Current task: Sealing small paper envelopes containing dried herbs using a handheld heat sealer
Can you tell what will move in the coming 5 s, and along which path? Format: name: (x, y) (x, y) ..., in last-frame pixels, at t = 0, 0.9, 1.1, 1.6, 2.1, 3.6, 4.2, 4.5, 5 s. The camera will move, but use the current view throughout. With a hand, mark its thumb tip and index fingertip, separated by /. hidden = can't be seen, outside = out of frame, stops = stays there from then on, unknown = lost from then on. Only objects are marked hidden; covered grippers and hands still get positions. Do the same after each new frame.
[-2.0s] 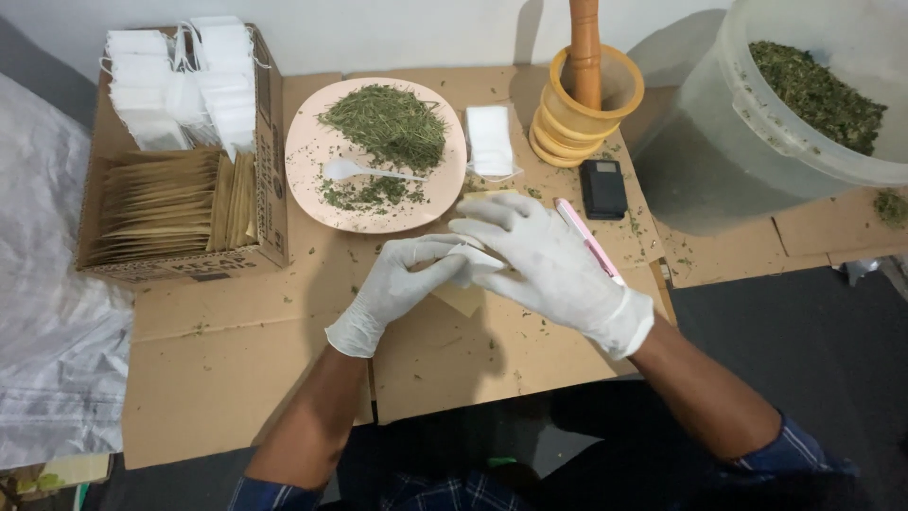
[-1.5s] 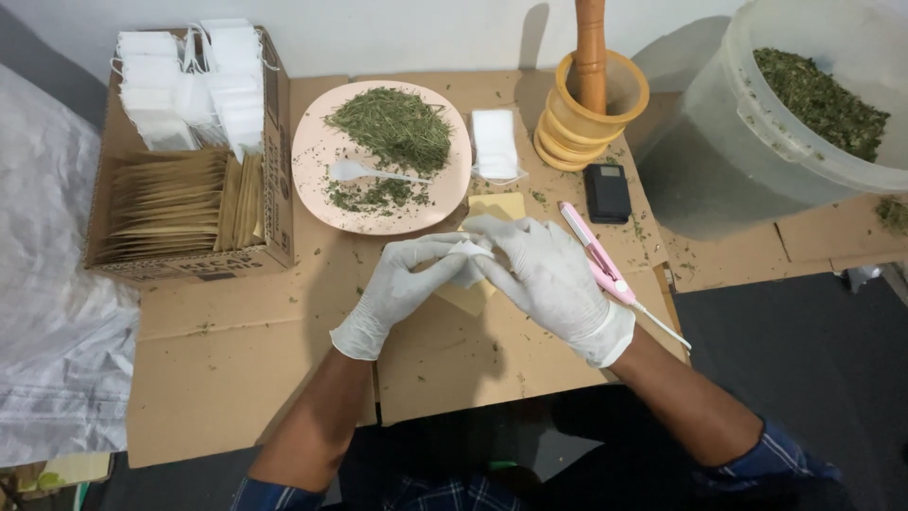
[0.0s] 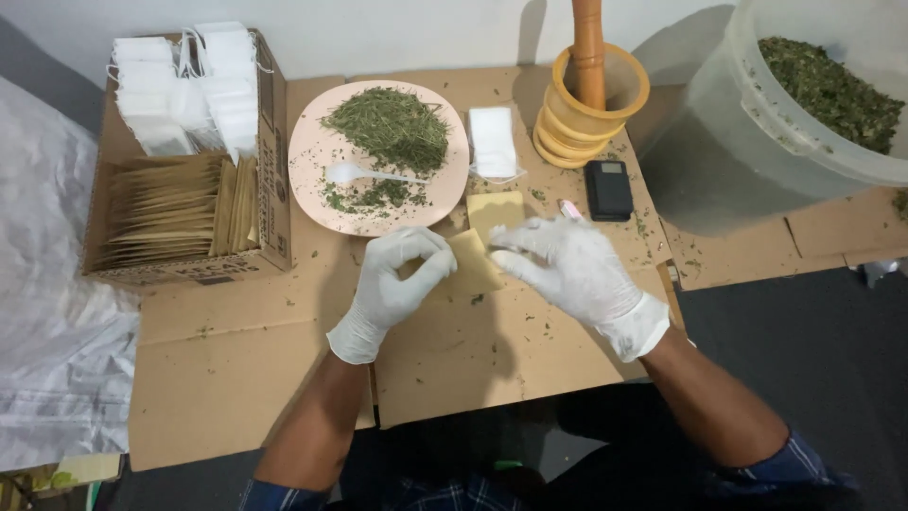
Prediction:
brown paper envelope: (465, 267) (474, 261) (480, 267) (490, 276) (489, 245) (492, 285) (489, 287) (489, 277) (487, 278)
left hand: (452, 251)/(447, 276) (482, 248)/(461, 261) (483, 250)/(465, 265) (484, 251)/(462, 263) (487, 245)/(469, 254) (498, 333)/(505, 246) (495, 333)/(487, 250) (488, 320)/(487, 231) (498, 308)/(481, 239)
right hand: (498, 257)/(493, 247) (474, 263)/(494, 273) (479, 269)/(488, 268) (484, 264)/(487, 281) (493, 256)/(506, 257) (502, 303)/(505, 302) (509, 269)/(509, 264) (509, 262)/(506, 265) (512, 262)/(499, 248)

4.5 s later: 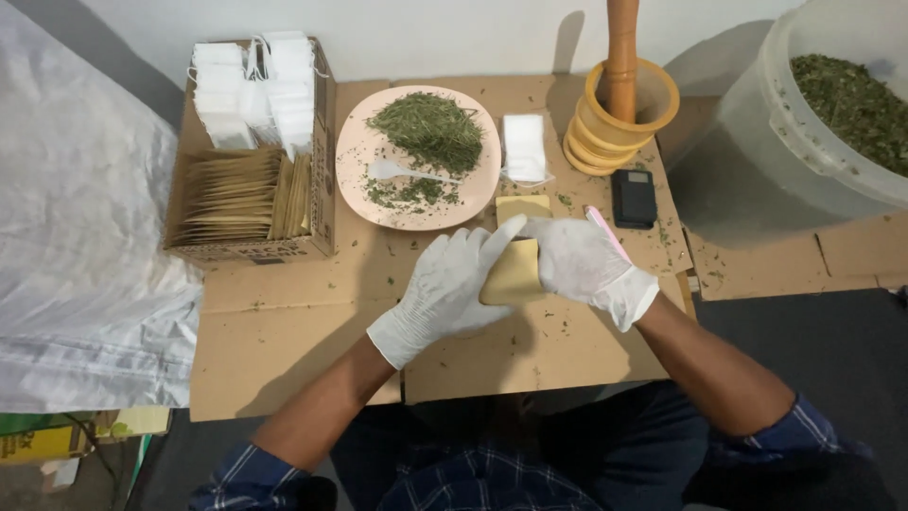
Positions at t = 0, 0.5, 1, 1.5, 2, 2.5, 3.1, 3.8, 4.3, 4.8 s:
brown paper envelope: (514, 274) (512, 275) (496, 263) (498, 263) (493, 256) (483, 246) (480, 245) (478, 243) stops
white filled tea bag: hidden hidden (572, 222) (538, 231) (526, 220) (506, 218) (503, 222) (500, 229) (493, 235) hidden
left hand: (510, 313)/(514, 232) (520, 303)/(509, 239) (516, 289)/(485, 225) (523, 289)/(488, 224) (526, 284)/(476, 212) (525, 274)/(468, 206) (503, 268)/(464, 209) (504, 257)/(463, 212) (494, 254)/(467, 206) (491, 249)/(466, 217)
right hand: (533, 262)/(530, 265) (536, 262)/(525, 248) (550, 223)/(558, 205) (524, 217)/(525, 197) (518, 224)/(514, 198) (500, 233)/(485, 218) (496, 225)/(505, 205) (494, 236)/(498, 233) (491, 255)/(489, 255) (466, 267)/(492, 267)

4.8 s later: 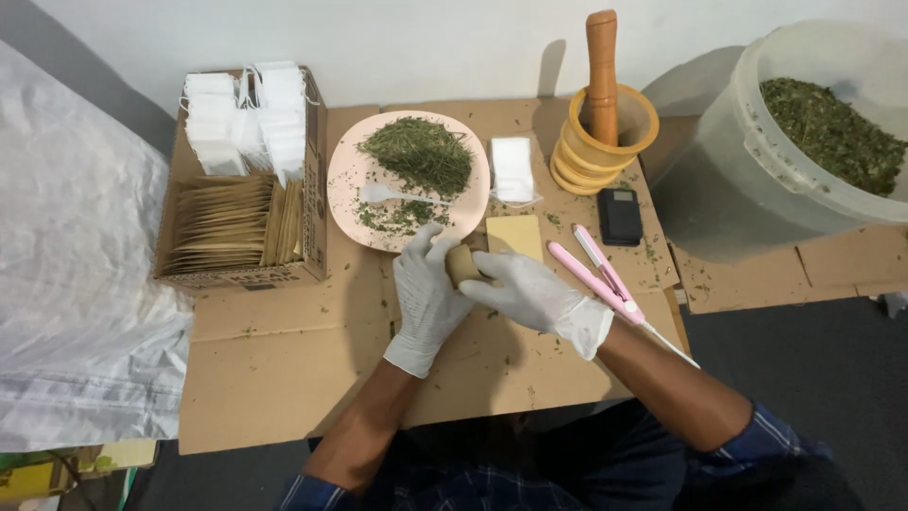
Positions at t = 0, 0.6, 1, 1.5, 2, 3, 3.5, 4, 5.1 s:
brown paper envelope: (463, 265) (474, 242) (480, 262) (486, 274) (488, 272) (490, 266) (473, 258) (488, 281) (481, 312)
left hand: (482, 269)/(457, 240) (429, 233)/(442, 219) (431, 260)/(443, 264) (464, 278)/(450, 241) (446, 279)/(462, 274) (487, 291)/(489, 267) (465, 281)/(470, 275) (470, 293)/(467, 247) (476, 278)/(484, 265)
right hand: (458, 288)/(483, 288) (497, 261)/(477, 251) (497, 295)/(472, 275) (503, 312)/(475, 283) (507, 313)/(467, 271) (524, 265)/(528, 247) (510, 253)/(525, 211) (498, 286)/(503, 269) (496, 287)/(489, 272)

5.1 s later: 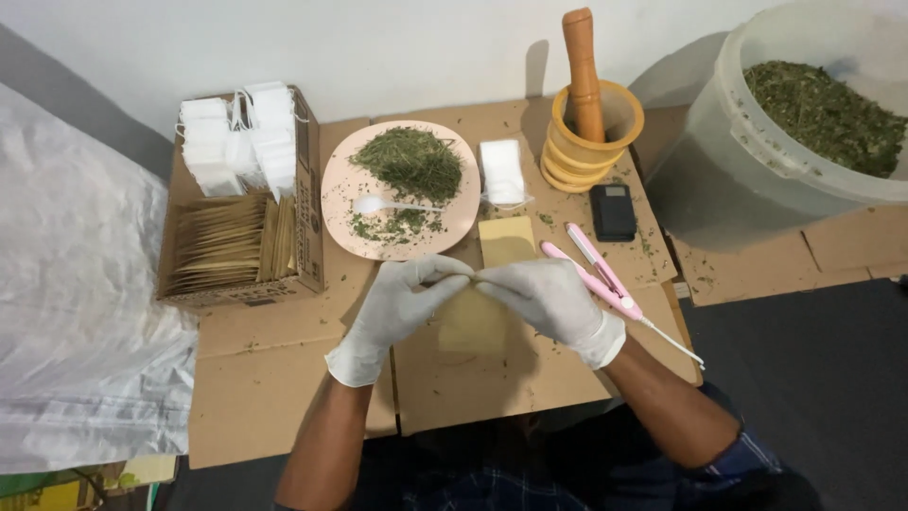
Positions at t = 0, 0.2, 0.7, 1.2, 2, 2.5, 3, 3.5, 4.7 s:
brown paper envelope: (472, 315) (467, 317) (463, 323) (465, 315) (466, 279) (469, 285) (465, 291) (475, 297) (480, 301)
pink handheld heat sealer: (594, 274) (594, 274) (594, 274) (594, 274) (593, 272) (581, 260) (574, 244) (506, 281) (499, 288)
left hand: (464, 282)/(471, 269) (460, 279)/(467, 263) (461, 277)/(467, 270) (446, 260)/(463, 254) (454, 291)/(460, 280) (462, 298)/(466, 291) (458, 300)/(461, 292) (464, 309)/(469, 300) (483, 299)/(486, 267)
right hand: (488, 290)/(480, 275) (483, 282)/(471, 275) (484, 287)/(479, 284) (487, 280)/(481, 281) (582, 307)/(607, 271) (570, 292)/(580, 252) (558, 274)/(567, 244) (508, 305)/(511, 271) (507, 303)/(500, 279)

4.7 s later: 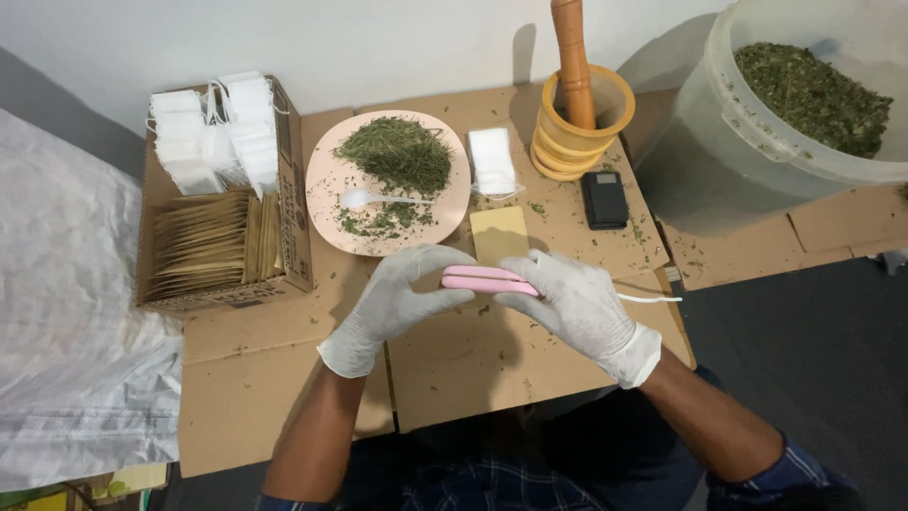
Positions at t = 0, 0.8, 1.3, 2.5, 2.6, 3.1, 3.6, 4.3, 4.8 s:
brown paper envelope: (475, 295) (477, 295) (478, 293) (470, 272) stops
pink handheld heat sealer: (494, 281) (491, 276) (491, 273) (508, 246) (510, 243) (508, 236) stops
left hand: (478, 294)/(481, 261) (474, 287)/(475, 256) (474, 283)/(476, 254) (454, 279)/(464, 246) (459, 284)/(466, 249) (458, 279)/(469, 243) (462, 281)/(471, 252) (467, 285)/(475, 258) (470, 288)/(477, 268)
right hand: (502, 296)/(495, 272) (497, 293)/(491, 262) (496, 289)/(491, 261) (500, 265)/(503, 235) (509, 259)/(511, 231) stops

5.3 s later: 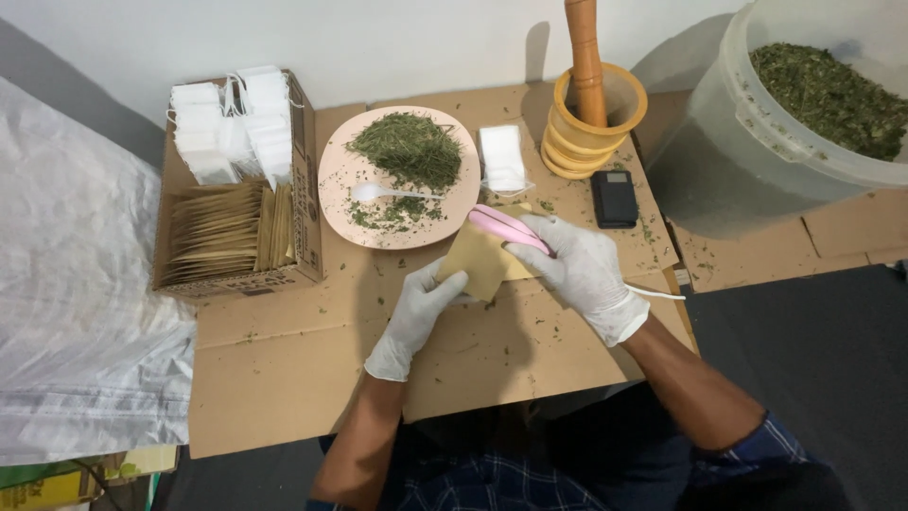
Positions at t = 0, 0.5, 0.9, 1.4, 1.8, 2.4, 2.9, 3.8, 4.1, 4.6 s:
brown paper envelope: (475, 260) (475, 258) (470, 263) (469, 264) (473, 265) (473, 268) (475, 266) (476, 268) (475, 260) (449, 247)
pink handheld heat sealer: (514, 230) (514, 235) (508, 238) (507, 237) (507, 240) (505, 243) (507, 241) (506, 241) (535, 219) (570, 240)
left hand: (470, 276)/(481, 263) (441, 263)/(451, 249) (434, 259)/(448, 250) (438, 259)/(446, 246) (450, 259)/(453, 242) (455, 259)/(467, 245) (452, 255)/(468, 246) (453, 257)/(467, 245) (449, 256)/(458, 244) (419, 252)/(433, 237)
right hand: (508, 248)/(515, 220) (507, 256)/(505, 237) (506, 257)/(503, 243) (508, 251)/(503, 241) (507, 255)/(507, 228) (509, 257)/(509, 231) (510, 258)/(509, 231) (506, 260)/(504, 224) (519, 240)/(522, 199) (564, 265)/(586, 225)

